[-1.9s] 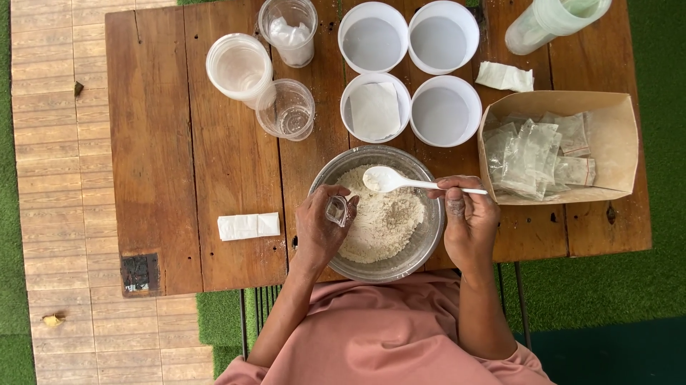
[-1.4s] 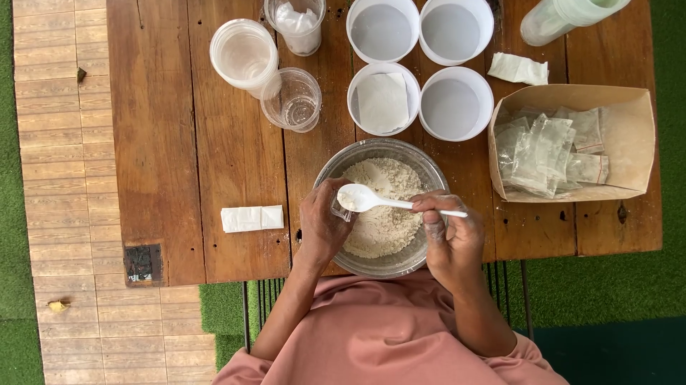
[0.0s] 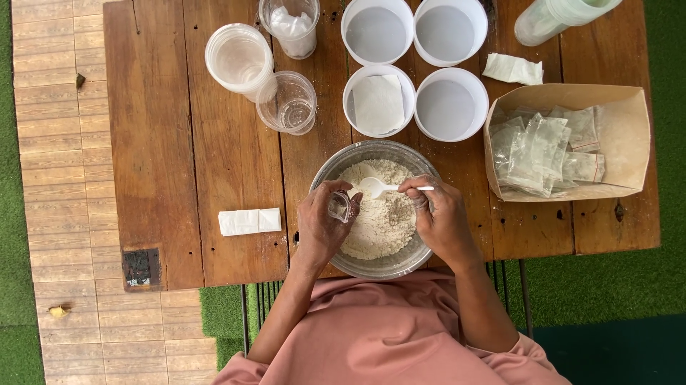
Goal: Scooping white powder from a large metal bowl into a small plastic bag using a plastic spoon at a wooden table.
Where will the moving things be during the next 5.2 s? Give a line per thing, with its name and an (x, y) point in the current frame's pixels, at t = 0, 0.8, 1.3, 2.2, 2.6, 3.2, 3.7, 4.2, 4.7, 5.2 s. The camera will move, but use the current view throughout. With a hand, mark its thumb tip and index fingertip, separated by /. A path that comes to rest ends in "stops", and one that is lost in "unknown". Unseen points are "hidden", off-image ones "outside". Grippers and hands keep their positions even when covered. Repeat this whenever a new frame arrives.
white plastic spoon: (391, 187) (392, 199) (368, 219) (367, 221) (374, 220) (392, 217) (412, 186) (394, 187) (396, 187) (416, 180)
left hand: (361, 197)/(350, 188) (357, 206)/(337, 170) (363, 200)/(340, 169) (361, 216)/(348, 177) (359, 215)/(349, 175) (363, 209)/(349, 176) (362, 204)/(345, 179) stops
right hand: (411, 189)/(401, 194) (423, 200)/(407, 204) (387, 225)/(375, 239) (416, 240)/(374, 240) (417, 232)/(383, 238) (429, 224)/(406, 232) (434, 194)/(421, 194) (409, 194)/(397, 193) (416, 195)/(402, 194) (443, 182)/(429, 185)

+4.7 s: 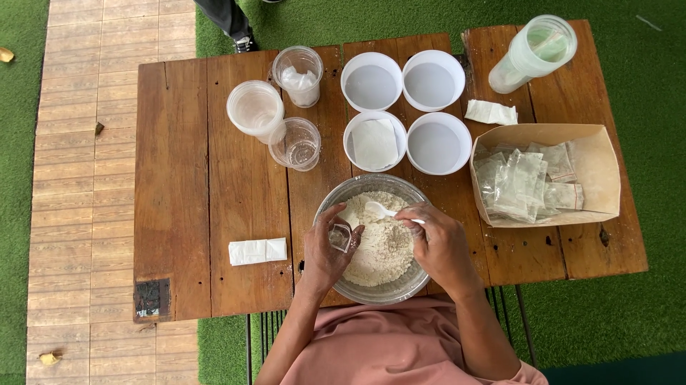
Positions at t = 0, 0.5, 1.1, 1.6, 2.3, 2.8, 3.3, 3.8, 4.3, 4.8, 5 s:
white plastic spoon: (391, 213) (408, 205) (402, 227) (366, 250) (368, 252) (398, 210) (389, 208) (409, 227) (396, 250) (402, 244) (400, 244)
small clear plastic bag: (340, 236) (338, 236) (342, 236) (344, 239) (345, 239) (338, 239) (329, 247) (343, 238) (341, 236) (343, 245) (356, 244)
left hand: (360, 229)/(344, 205) (359, 229)/(343, 205) (361, 237)/(345, 203) (368, 235)/(343, 204) (369, 236)/(352, 205) (361, 232)/(339, 207) (357, 236)/(328, 212) (361, 232)/(341, 198) (359, 233)/(336, 198) (368, 237)/(342, 206) (371, 232)/(353, 206)
right hand: (410, 219)/(397, 219) (432, 207)/(420, 210) (436, 227)/(420, 229) (398, 258)/(378, 275) (398, 260)/(381, 281) (419, 219)/(406, 226) (410, 212)/(399, 218) (453, 235)/(434, 235) (423, 265)/(409, 273) (410, 253)/(427, 210) (367, 279)/(364, 254)

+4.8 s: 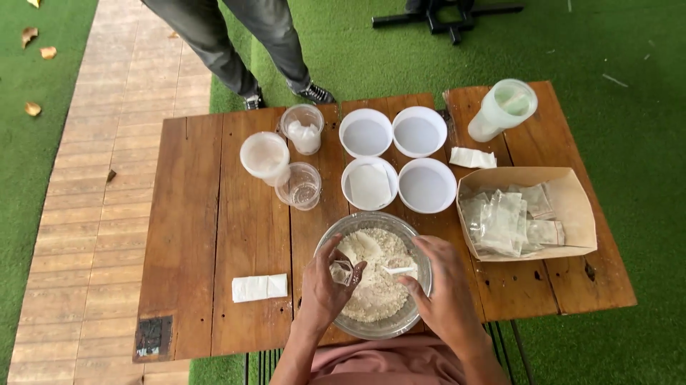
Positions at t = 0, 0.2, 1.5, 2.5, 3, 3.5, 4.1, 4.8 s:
white plastic spoon: (394, 271) (393, 271) (387, 276) (379, 264) (381, 263) (402, 248) (391, 244) (385, 268)
left hand: (364, 266)/(340, 236) (367, 262)/(350, 236) (361, 266)/(350, 260) (359, 267)/(348, 262) (357, 266)/(346, 262) (360, 263)/(351, 265) (360, 263)/(350, 266) (361, 269)/(345, 262)
right hand: (402, 279)/(416, 240) (363, 304)/(360, 281) (384, 282)/(378, 272) (393, 276)/(386, 268) (394, 268)/(388, 269) (415, 251)/(407, 256) (407, 244)/(399, 249) (409, 271)/(398, 274)

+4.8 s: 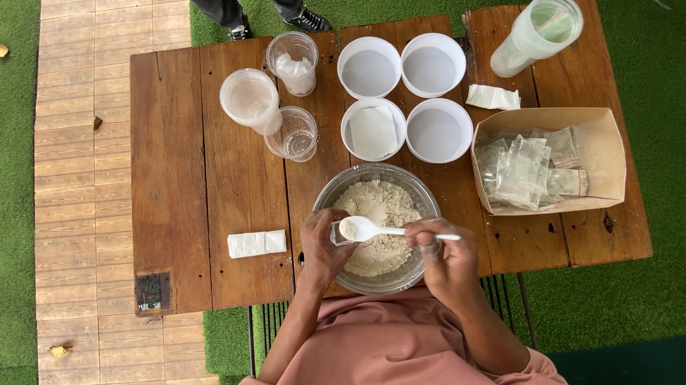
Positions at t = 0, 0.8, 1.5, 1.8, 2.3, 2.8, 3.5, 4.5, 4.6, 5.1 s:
white plastic spoon: (392, 231) (412, 223) (383, 202) (389, 199) (412, 202) (379, 236) (373, 253) (395, 204) (389, 204) (406, 197)
right hand: (420, 236)/(406, 238) (438, 237)/(423, 243) (399, 215)/(389, 211) (408, 208)/(398, 202) (445, 201)/(430, 208) (398, 246)/(390, 250) (406, 262)/(381, 273) (409, 209)/(401, 215) (402, 210)/(395, 214) (434, 201)/(418, 204)

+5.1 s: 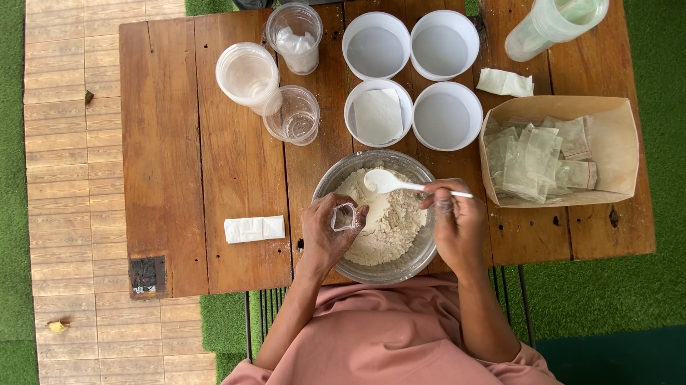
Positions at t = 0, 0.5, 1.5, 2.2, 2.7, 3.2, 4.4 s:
white plastic spoon: (412, 186) (387, 226) (382, 202) (401, 195) (420, 197) (381, 240) (413, 197)
right hand: (442, 191)/(424, 194) (414, 249)/(399, 248) (393, 210)/(389, 211) (417, 202)/(407, 207) (455, 206)/(436, 209) (407, 252)/(393, 267) (440, 206)/(427, 212)

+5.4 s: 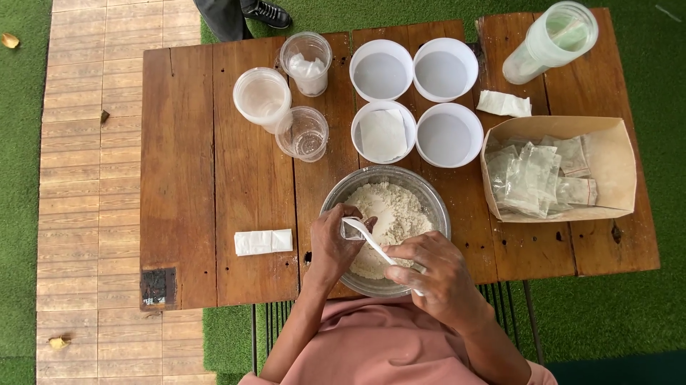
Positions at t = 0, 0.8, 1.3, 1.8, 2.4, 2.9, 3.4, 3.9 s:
white plastic spoon: (378, 249) (394, 206) (416, 201) (427, 209) (383, 248) (400, 212) (393, 216) (396, 217)
left hand: (374, 225)/(359, 215) (372, 215)/(359, 221) (379, 228)/(363, 228) (370, 218)/(356, 222) stops
right hand: (407, 261)/(391, 270) (405, 213)/(398, 216) (451, 205)/(434, 209) (467, 217)/(448, 217) (401, 265)/(397, 268) (416, 220)/(407, 229) (405, 224)/(395, 228) (419, 234)/(401, 224)

